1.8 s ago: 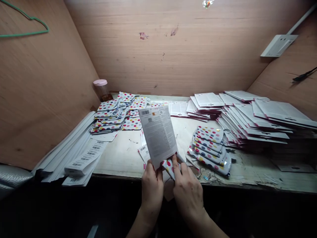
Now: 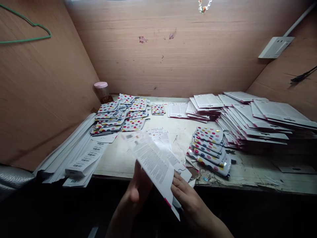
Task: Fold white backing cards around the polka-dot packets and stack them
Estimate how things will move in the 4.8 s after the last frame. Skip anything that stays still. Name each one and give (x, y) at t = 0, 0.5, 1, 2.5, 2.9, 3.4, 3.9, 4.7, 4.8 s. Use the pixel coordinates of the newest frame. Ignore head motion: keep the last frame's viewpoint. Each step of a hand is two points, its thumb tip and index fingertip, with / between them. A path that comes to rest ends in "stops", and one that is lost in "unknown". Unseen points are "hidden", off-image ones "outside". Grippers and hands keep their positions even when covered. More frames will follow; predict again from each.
white printed backing card: (153, 165) (153, 168) (165, 165) (162, 166) (163, 167) (162, 160) (161, 161) (172, 109) (176, 110)
white printed backing card: (162, 142) (162, 142) hidden hidden hidden hidden hidden (161, 159) (161, 159)
left hand: (139, 204)/(161, 162) (143, 173)/(163, 147) (151, 145)/(151, 142) (174, 202)/(168, 169) (173, 203)/(168, 169) (157, 180)/(160, 179) (156, 181)/(159, 178) (157, 168)/(147, 151) (156, 163)/(146, 151)
right hand: (174, 196)/(160, 180) (156, 193)/(149, 184) (167, 195)/(162, 189) (178, 172)/(177, 174) (176, 185)/(176, 189) (173, 176)/(171, 180) (165, 184)/(163, 171) (177, 123)/(171, 118) (172, 118)/(172, 114)

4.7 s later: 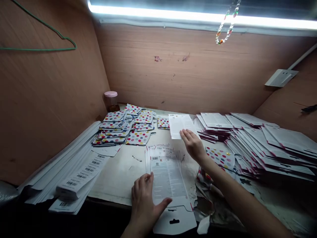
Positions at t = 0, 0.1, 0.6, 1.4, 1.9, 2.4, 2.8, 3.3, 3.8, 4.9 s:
white printed backing card: (169, 185) (168, 185) (163, 181) (168, 219) (149, 211) (152, 210) (145, 204) (149, 202) (173, 223) (172, 201)
polka-dot packet: (220, 157) (220, 157) (220, 157) (220, 157) (220, 157) (220, 154) (194, 221) (192, 223) hidden hidden
left hand: (164, 196)/(154, 173) (162, 189)/(151, 172) (147, 174)/(143, 176) unknown
right hand: (187, 142)/(181, 136) (180, 135)/(179, 131) (182, 188)/(174, 187) (199, 227)/(190, 220) (228, 220)/(204, 209) (224, 164)/(215, 152) outside/(190, 219) outside/(170, 219) outside (185, 220)/(183, 224)

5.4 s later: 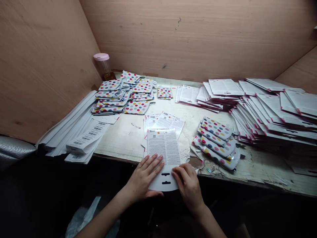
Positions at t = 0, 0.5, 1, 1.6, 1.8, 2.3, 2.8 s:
white printed backing card: (164, 157) (164, 158) (160, 146) (162, 144) (164, 147) (185, 92) (189, 91)
white printed backing card: (172, 123) (172, 123) (172, 123) (172, 123) (172, 123) (165, 134) (159, 134)
left hand: (163, 197)/(165, 164) (162, 196)/(164, 164) (158, 171)/(164, 162) (156, 164)/(158, 159) (151, 169)/(161, 165) (162, 143)/(153, 129) (158, 136)/(146, 127)
right hand: (177, 173)/(174, 172) (172, 187)/(168, 190) (175, 168)/(171, 168) (175, 161)/(172, 160) (170, 168)/(169, 160) (190, 109)/(185, 103) (181, 114)/(179, 104)

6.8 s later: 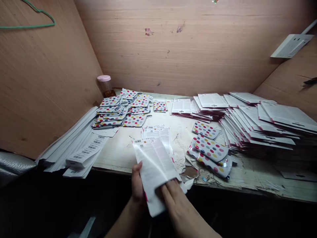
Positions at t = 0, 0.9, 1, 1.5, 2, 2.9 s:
white printed backing card: (157, 169) (160, 160) (161, 160) (161, 161) (162, 158) (168, 124)
left hand: (149, 164)/(161, 156) (169, 190)/(165, 169) (169, 190)/(165, 170) (168, 191)/(165, 170) (163, 189)/(165, 179) (154, 156)/(145, 141)

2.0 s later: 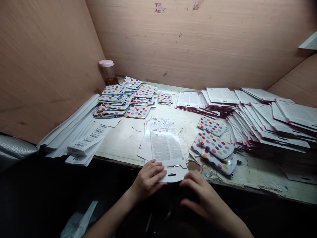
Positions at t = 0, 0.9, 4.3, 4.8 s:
white printed backing card: (167, 153) (175, 117) (189, 99) (189, 99)
white printed backing card: (165, 130) (165, 130) (144, 163) (167, 166)
polka-dot packet: (215, 145) (215, 145) (192, 182) hidden
left hand: (165, 183)/(168, 174) (158, 150)/(149, 134) (120, 163)/(151, 143) (158, 157)/(164, 148)
right hand: (180, 199)/(179, 193) (190, 130)/(184, 120) (180, 201)/(169, 182) unknown

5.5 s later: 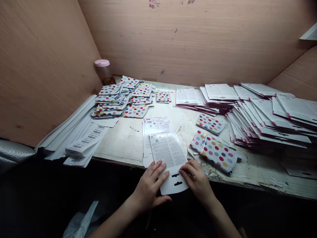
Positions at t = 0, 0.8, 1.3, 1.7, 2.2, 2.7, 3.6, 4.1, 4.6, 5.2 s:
white printed backing card: (169, 161) (171, 161) (168, 151) (178, 133) (185, 93) (178, 95) stops
white printed backing card: (155, 130) (155, 130) (155, 130) (155, 130) (157, 140) (159, 141) (156, 170) (149, 168) (143, 167) (145, 168)
polka-dot packet: (219, 153) (219, 153) (219, 153) (219, 153) (219, 153) (219, 153) (219, 153) (219, 153) (221, 150) (221, 168)
left hand: (171, 201)/(171, 173) (170, 197)/(170, 174) (163, 176)/(167, 170) (158, 151)/(151, 133) (151, 144)/(141, 135) (150, 152)/(146, 144) (150, 189)/(152, 173) unknown
right hand: (184, 170)/(182, 173) (181, 204)/(179, 203) (179, 169)/(176, 167) (194, 139)/(186, 128) (179, 104)/(182, 96) (180, 162)/(174, 154) (185, 172)/(183, 171) unknown

